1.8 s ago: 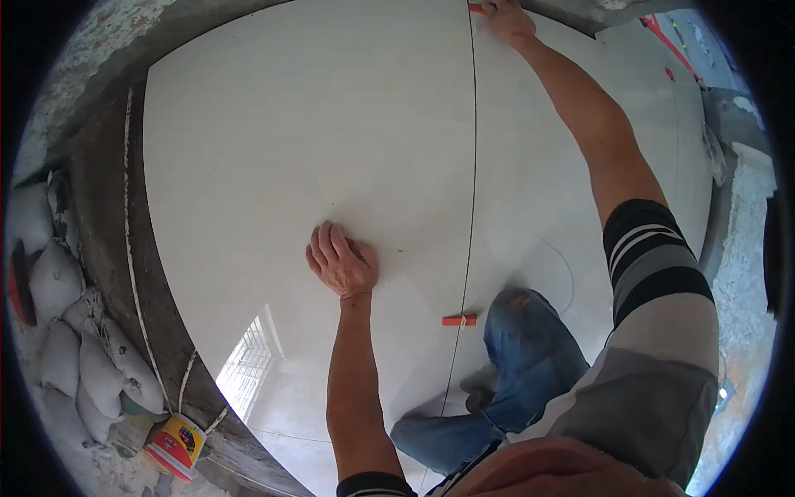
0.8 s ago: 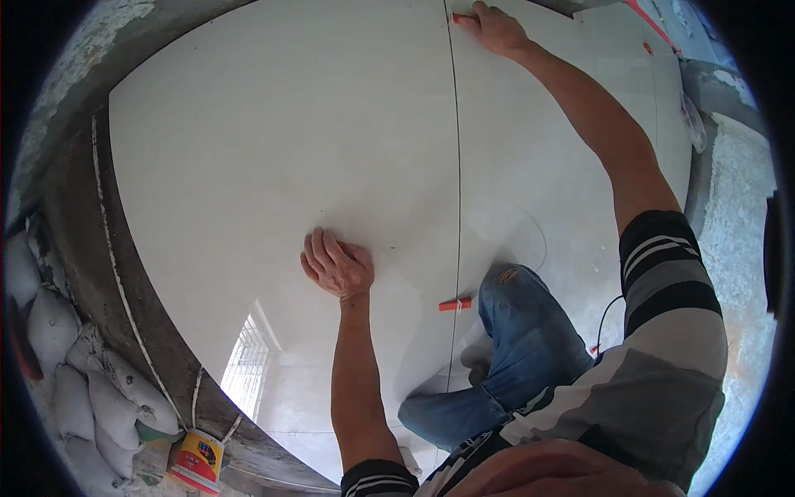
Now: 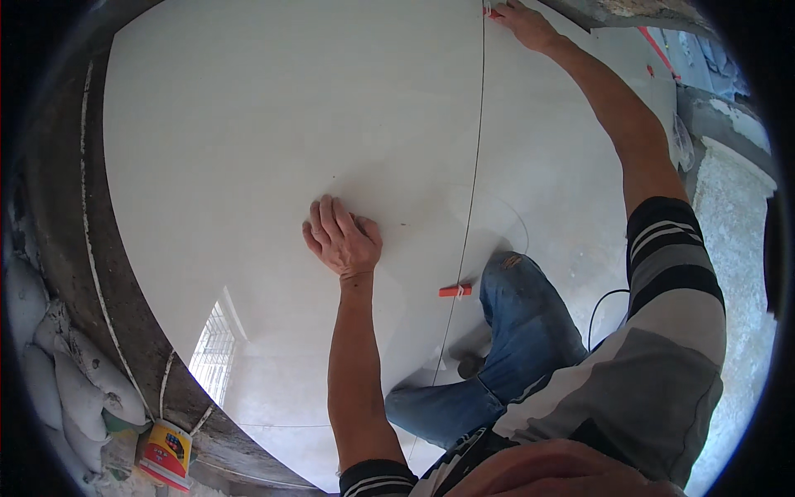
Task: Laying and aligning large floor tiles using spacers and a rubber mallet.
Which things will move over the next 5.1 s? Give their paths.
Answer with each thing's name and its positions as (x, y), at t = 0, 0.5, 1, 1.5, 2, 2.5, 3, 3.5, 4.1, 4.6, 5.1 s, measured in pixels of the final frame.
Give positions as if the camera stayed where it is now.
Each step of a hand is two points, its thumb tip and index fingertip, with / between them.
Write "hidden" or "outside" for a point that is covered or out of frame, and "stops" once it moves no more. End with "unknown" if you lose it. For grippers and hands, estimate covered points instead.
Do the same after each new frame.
grey rubber mallet: (472, 365) (472, 365) (472, 365) (472, 365) (472, 365) (472, 365) (472, 365) (472, 365) (472, 365) (444, 365) (425, 352)
right hand: (499, 21)/(497, 15) (503, 22)/(499, 15) (497, 17)/(496, 13) (510, 35)/(514, 23) (533, 315)/(530, 295) (573, 284)/(572, 282) (535, 318)/(531, 312) (546, 316)/(545, 311) (542, 274)/(540, 276) (466, 369)/(463, 369) (436, 359)/(444, 353)

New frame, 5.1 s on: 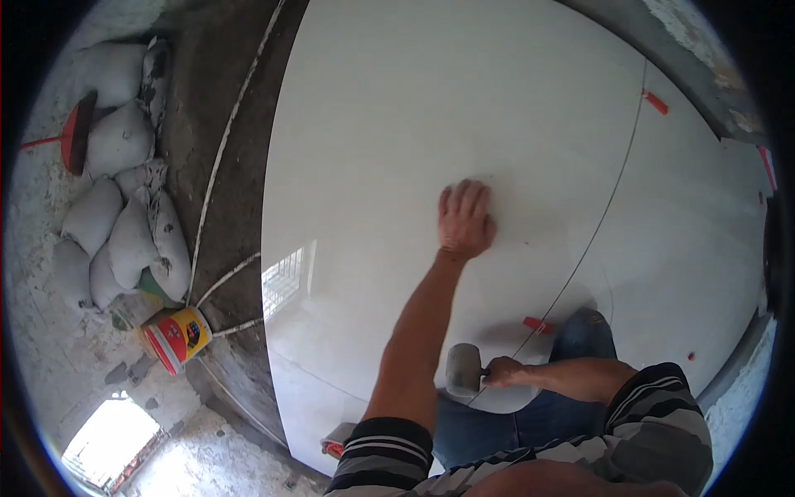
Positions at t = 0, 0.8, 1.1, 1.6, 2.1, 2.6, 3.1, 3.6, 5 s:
red plastic tile wedge: (656, 103) (656, 103) (656, 103) (656, 103) (656, 103) (656, 103) (646, 96) (637, 87) (641, 90)
grey rubber mallet: (479, 372) (633, 110) (610, 71) (601, 62) (571, 76) (529, 74) (544, 97) stops
left hand: (483, 214)/(483, 187) (615, 163)/(620, 129) (612, 154)/(615, 124) (614, 150)/(618, 126) (624, 151)/(622, 124) (615, 151)/(622, 127) (617, 148)/(623, 124) (618, 148)/(624, 126) (507, 226)/(512, 197)
right hand: (485, 383)/(494, 381) (635, 137)/(632, 140) (609, 86)/(610, 97) (608, 90)/(608, 99) (584, 98)/(587, 112) (545, 93)/(555, 109) (646, 102)/(652, 100) (636, 78)/(639, 85) (633, 165)/(639, 142)

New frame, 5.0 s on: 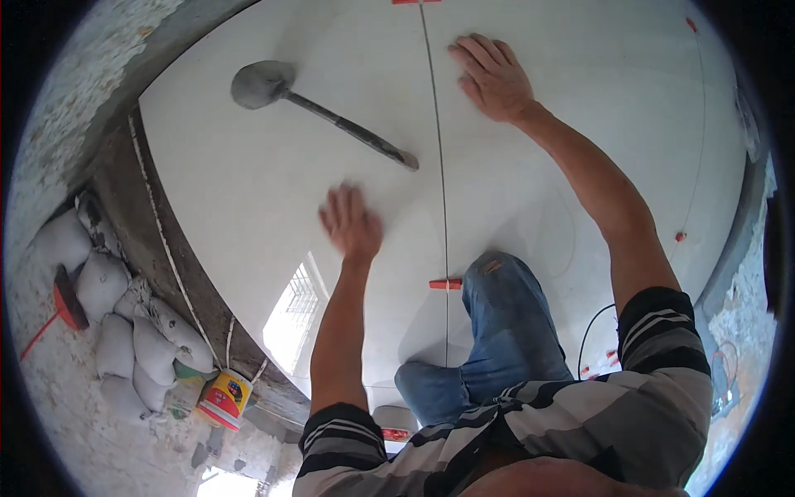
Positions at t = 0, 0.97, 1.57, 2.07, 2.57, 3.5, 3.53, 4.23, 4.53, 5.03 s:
red plastic tile wedge: hidden hidden hidden hidden (370, 379) (359, 378) (357, 374) (360, 383) (348, 394) (324, 353)
left hand: (368, 212)/(355, 187) (336, 250)/(311, 239) (338, 349)/(323, 352) (348, 369)/(338, 377) (375, 379)/(360, 380) (397, 389)/(389, 395) (395, 389)/(388, 396) (397, 390)/(388, 395) (399, 389)/(387, 394) (409, 386)/(391, 390)
right hand: (459, 78)/(447, 52) (345, 234)/(320, 229) (322, 212)/(301, 218) (318, 159)/(300, 145) (371, 313)/(351, 314) (367, 367)/(367, 365) (362, 363)/(361, 360) (356, 374)/(355, 373) (342, 386)/(341, 382) (322, 343)/(318, 339)

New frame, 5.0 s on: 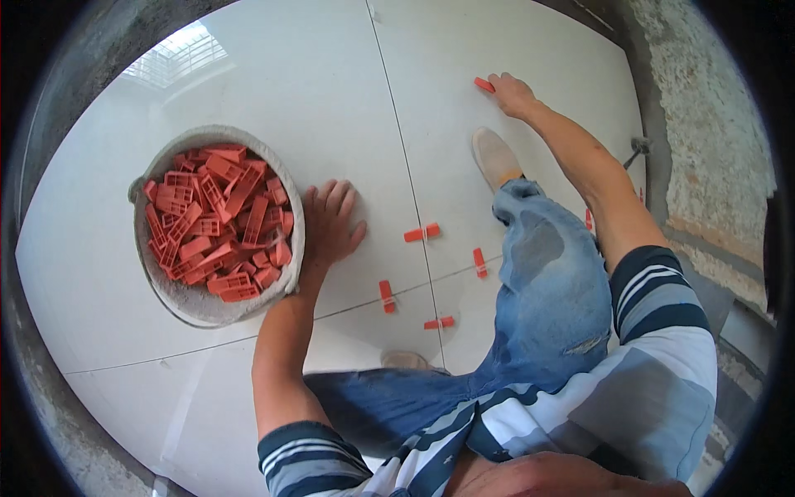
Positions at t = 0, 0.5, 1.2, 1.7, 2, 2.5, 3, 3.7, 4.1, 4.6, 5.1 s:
grey rubber mallet: (635, 154) (635, 154) (635, 154) (635, 154) (635, 154) (635, 154) (635, 154) (635, 154) (635, 154) (622, 151) (606, 100)
red plastic tile wedge: (486, 86) outside (383, 2) (372, 25) (366, 19) (359, 22) (366, 26) (357, 25) (357, 25) hidden hidden
left hand: (360, 225)/(353, 191) (361, 215)/(352, 185) (376, 183)/(333, 157) unknown
right hand: (498, 90)/(491, 84) outside (391, 8)/(389, 4) (389, 29)/(386, 28) (369, 23)/(370, 18) (354, 23)/(380, 18) (374, 22)/(387, 18) (517, 84)/(517, 74) (638, 196)/(641, 195) (597, 166)/(597, 169) (599, 124)/(600, 125)

